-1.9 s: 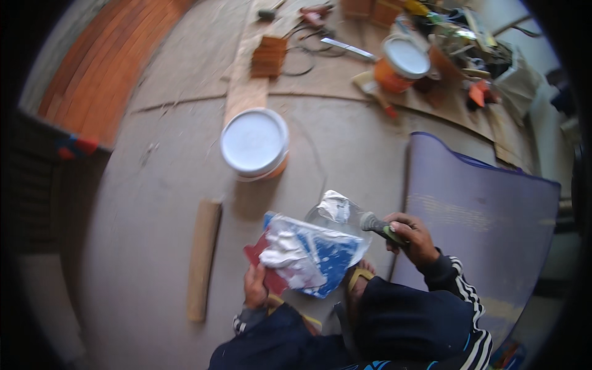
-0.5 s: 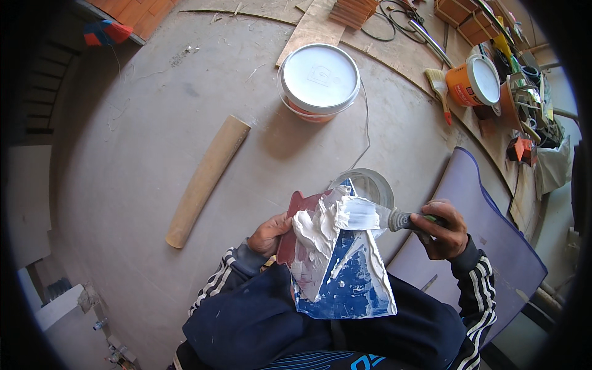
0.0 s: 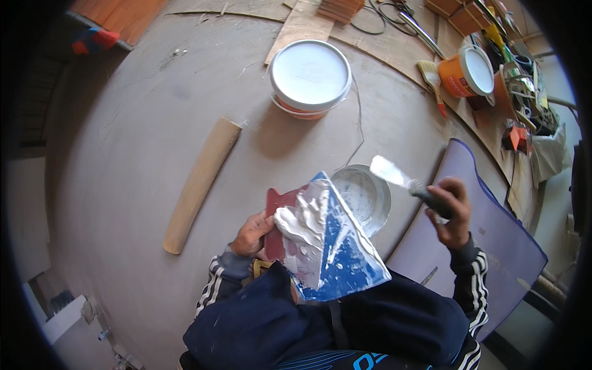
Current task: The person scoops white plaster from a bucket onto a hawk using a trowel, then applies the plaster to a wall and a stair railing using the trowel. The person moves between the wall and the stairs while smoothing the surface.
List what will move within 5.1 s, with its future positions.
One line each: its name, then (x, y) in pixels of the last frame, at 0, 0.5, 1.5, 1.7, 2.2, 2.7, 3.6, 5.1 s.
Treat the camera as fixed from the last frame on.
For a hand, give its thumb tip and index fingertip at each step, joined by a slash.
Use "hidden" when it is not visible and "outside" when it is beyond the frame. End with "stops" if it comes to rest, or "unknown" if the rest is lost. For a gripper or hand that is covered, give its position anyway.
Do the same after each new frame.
red plastic scraper: (296, 231) (279, 206) (307, 201) (300, 203) (299, 201) (293, 200) (295, 207) (292, 205)
blue plastic scraper: (340, 250) (329, 213) (356, 162) (397, 166) (418, 188) (407, 187) (362, 201) (366, 227)
putty knife with green-black handle: (412, 186) (379, 220) (382, 225) stops
left hand: (271, 216)/(287, 208) (254, 207)/(263, 192) (282, 207)/(288, 190) (276, 212)/(285, 196) (276, 211)/(282, 195) (273, 214)/(275, 198) (267, 206)/(278, 213) (263, 199)/(279, 207)
right hand: (431, 214)/(431, 194) (391, 239)/(391, 226) (395, 199)/(382, 186) (436, 195)/(428, 183) (446, 191)/(432, 179) (436, 201)/(432, 181) (390, 221)/(383, 197) (408, 237)/(394, 224)

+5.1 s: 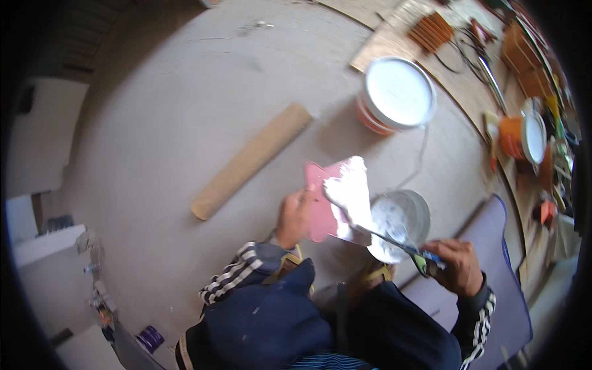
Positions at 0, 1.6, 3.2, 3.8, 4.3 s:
red plastic scraper: (337, 202) (317, 176) hidden hidden hidden
blue plastic scraper: (400, 245) (451, 167) hidden hidden hidden
left hand: (312, 186)/(322, 199) (291, 204)/(297, 186) unknown
right hand: (433, 267)/(426, 250) (467, 186)/(458, 177) unknown

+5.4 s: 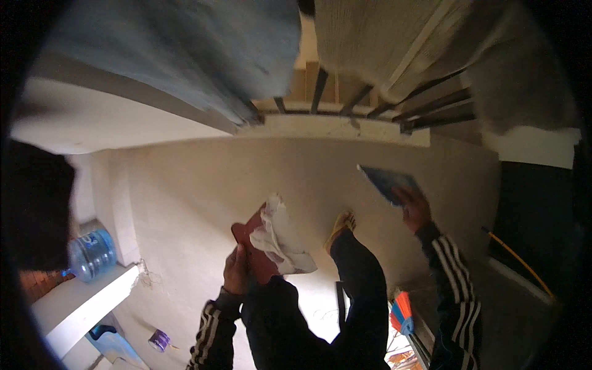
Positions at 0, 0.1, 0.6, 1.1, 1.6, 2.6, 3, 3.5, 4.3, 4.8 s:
red plastic scraper: (268, 242) (278, 225) (281, 214) stops
blue plastic scraper: (390, 183) (382, 168) (361, 142) (366, 139) (364, 139) (372, 141) (354, 130) (367, 131) (353, 131) (382, 172)
left hand: (238, 246)/(251, 245) (254, 226)/(266, 225) (258, 213)/(267, 214) (254, 216)/(264, 214) (256, 215)/(266, 214) stops
right hand: (406, 208)/(396, 192) (398, 185)/(386, 173) (375, 157)/(360, 151) (382, 156)/(362, 148) (381, 158)/(362, 146) (392, 156)/(371, 147) (372, 147)/(353, 135) (387, 147)/(367, 134) (370, 145)/(352, 134) (389, 193)/(379, 177)

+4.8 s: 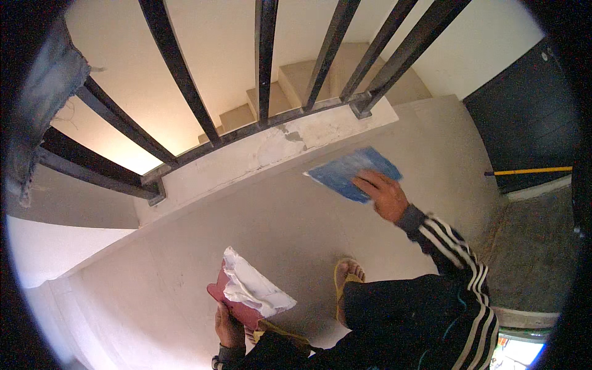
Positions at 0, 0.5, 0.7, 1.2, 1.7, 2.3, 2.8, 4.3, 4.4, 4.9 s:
red plastic scraper: (246, 290) (245, 291) (244, 291) (246, 294) (245, 291) (244, 290) (242, 294) (240, 292) (238, 292) (234, 295)
blue plastic scraper: (353, 172) (349, 165) (342, 157) (348, 172) (329, 158) (344, 161) (351, 152) (377, 151) (365, 138) (369, 151)
right hand: (374, 193)/(353, 180) (367, 192)/(348, 170) (354, 178)/(337, 161) (361, 192)/(344, 176) (346, 179)/(324, 165) (359, 178)/(337, 165) (365, 177)/(347, 164) (392, 172)/(374, 156) (378, 160)/(360, 144) (385, 170)/(373, 145)

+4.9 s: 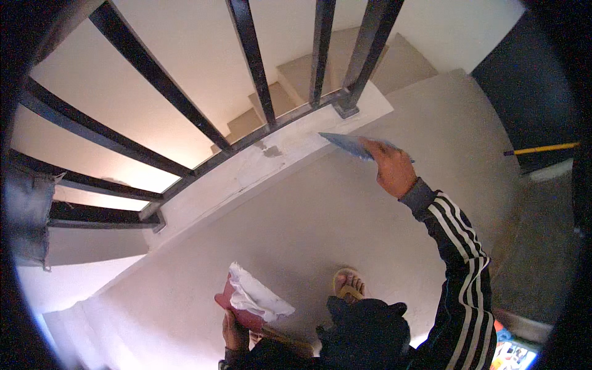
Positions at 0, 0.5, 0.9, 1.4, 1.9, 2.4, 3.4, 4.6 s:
red plastic scraper: (250, 299) (251, 296) (263, 290) (265, 292) (263, 292) (264, 286) (248, 301) (246, 295)
blue plastic scraper: (359, 147) (328, 130) (256, 169) (305, 169) (321, 179) (320, 190) (273, 295) (317, 270)
left hand: (224, 309)/(234, 297) (227, 305)/(239, 302) (239, 302)/(255, 297) (241, 304)/(255, 298) (241, 305)/(254, 298) (246, 304)/(260, 302) (223, 302)/(241, 309) (225, 302)/(243, 306)
right hand: (379, 164)/(362, 140) (345, 144)/(334, 120) (271, 180)/(264, 162) (333, 188)/(300, 183) (345, 200)/(314, 189) (357, 205)/(335, 189) (309, 304)/(278, 307) (324, 258)/(304, 241)

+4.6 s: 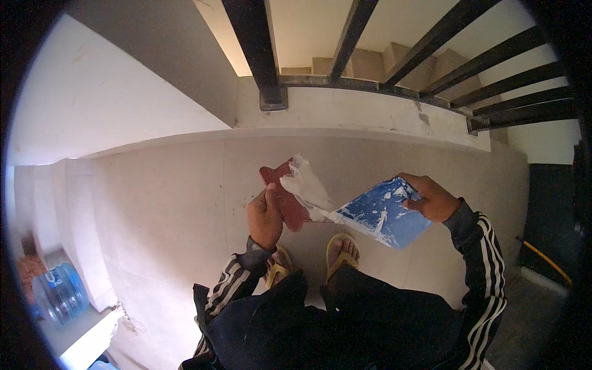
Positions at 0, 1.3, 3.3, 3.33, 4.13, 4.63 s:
red plastic scraper: (296, 192) (288, 203) (272, 208) stops
blue plastic scraper: (387, 212) (407, 142) (396, 129) (395, 130) (391, 148) (382, 146)
left hand: (270, 185)/(277, 203) (260, 208)/(272, 213) (247, 207)/(255, 212) stops
right hand: (403, 205)/(394, 181) (414, 170)/(398, 149) (406, 157)/(391, 136) (404, 156)/(389, 134) (402, 175)/(387, 151) (385, 174)/(374, 151)

